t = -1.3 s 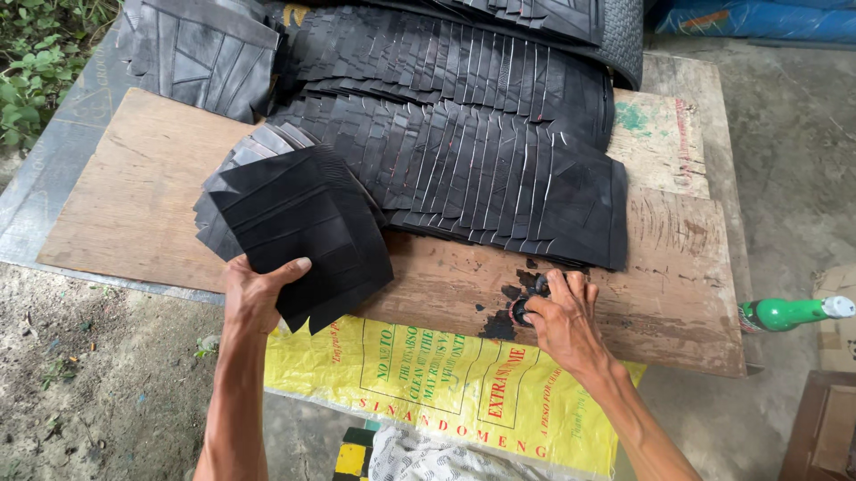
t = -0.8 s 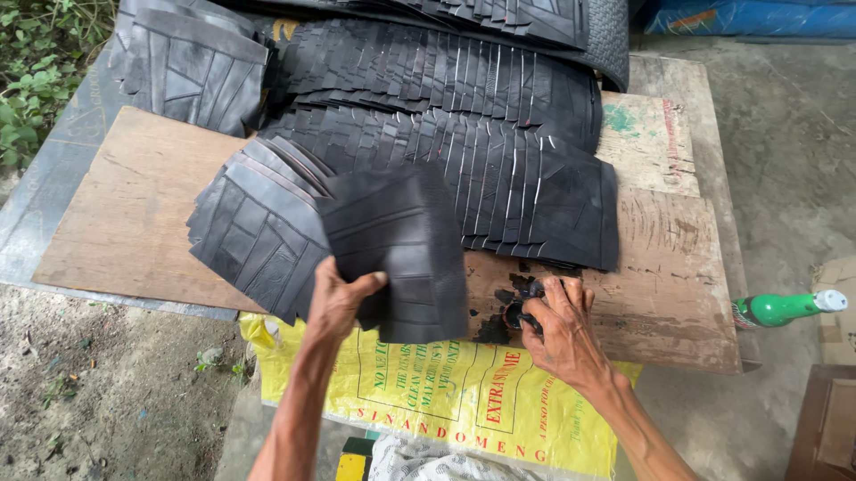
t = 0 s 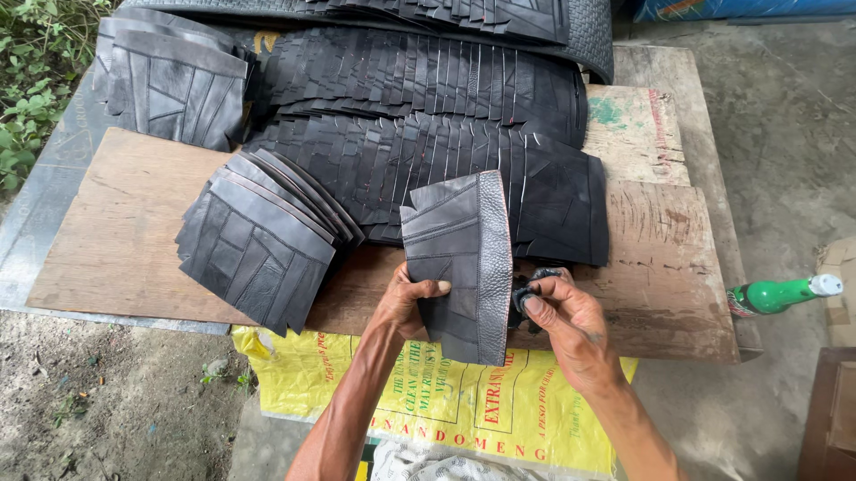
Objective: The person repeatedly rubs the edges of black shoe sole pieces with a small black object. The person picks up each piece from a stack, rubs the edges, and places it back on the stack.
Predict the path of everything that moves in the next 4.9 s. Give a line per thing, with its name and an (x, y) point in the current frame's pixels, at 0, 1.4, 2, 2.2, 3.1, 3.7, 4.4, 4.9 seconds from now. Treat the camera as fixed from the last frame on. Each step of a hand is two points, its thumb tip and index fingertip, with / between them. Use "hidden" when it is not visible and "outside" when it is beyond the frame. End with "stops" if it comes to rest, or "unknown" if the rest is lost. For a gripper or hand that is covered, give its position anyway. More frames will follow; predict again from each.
black patchwork leather piece: (459, 265) (467, 267) (475, 296) (476, 304) (478, 335) (474, 313) (479, 327) (481, 330)
small black dye sponge: (524, 301) (518, 306) (530, 292) (531, 288) (557, 258) (522, 308) (560, 251) (553, 257)
left hand: (445, 290)/(449, 266) (455, 295)/(460, 268) (453, 314)/(467, 285) (452, 320)/(465, 289) (448, 344)/(467, 308) (450, 330)/(463, 299) (449, 337)/(467, 302) (451, 341)/(469, 307)
right hand: (531, 306)/(527, 299) (521, 308)/(517, 312) (531, 295)/(529, 300) (533, 293)/(532, 296) (561, 263)/(557, 257) (526, 310)/(525, 314) (562, 262)/(570, 250) (555, 265)/(560, 252)

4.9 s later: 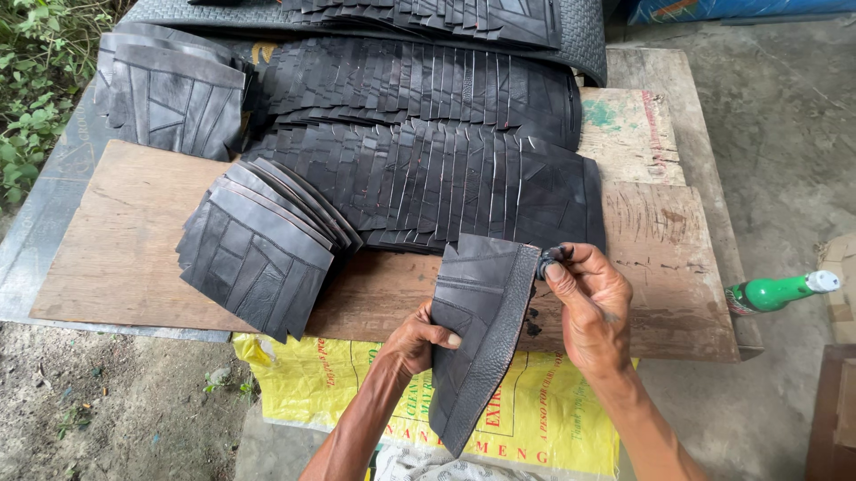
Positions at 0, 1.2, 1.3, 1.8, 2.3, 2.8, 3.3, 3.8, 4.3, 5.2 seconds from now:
black patchwork leather piece: (480, 334) (476, 320) (473, 311) (479, 326) (475, 297) (427, 238) (417, 239) (516, 160) (575, 201) (564, 206)
small black dye sponge: (550, 261) (535, 292) (526, 305) (550, 260) (531, 297) (532, 325) (532, 279) (558, 287) (578, 317) (521, 310)
left hand: (451, 345)/(469, 311) (451, 333)/(464, 301) (451, 330)/(463, 299) (451, 335)/(466, 300) (457, 315)/(465, 283) (423, 276)/(418, 252) (404, 268)/(401, 244) (498, 184)/(489, 163) (562, 203)/(540, 180) (262, 286)/(221, 280)
right hand: (552, 268)/(556, 255) (535, 305)/(540, 299) (530, 312)/(531, 306) (549, 272)/(552, 264) (533, 307)/(538, 300) (528, 337)/(529, 332) (529, 287)/(525, 271) (554, 297)/(555, 277) (583, 321)/(585, 310) (534, 317)/(531, 305)

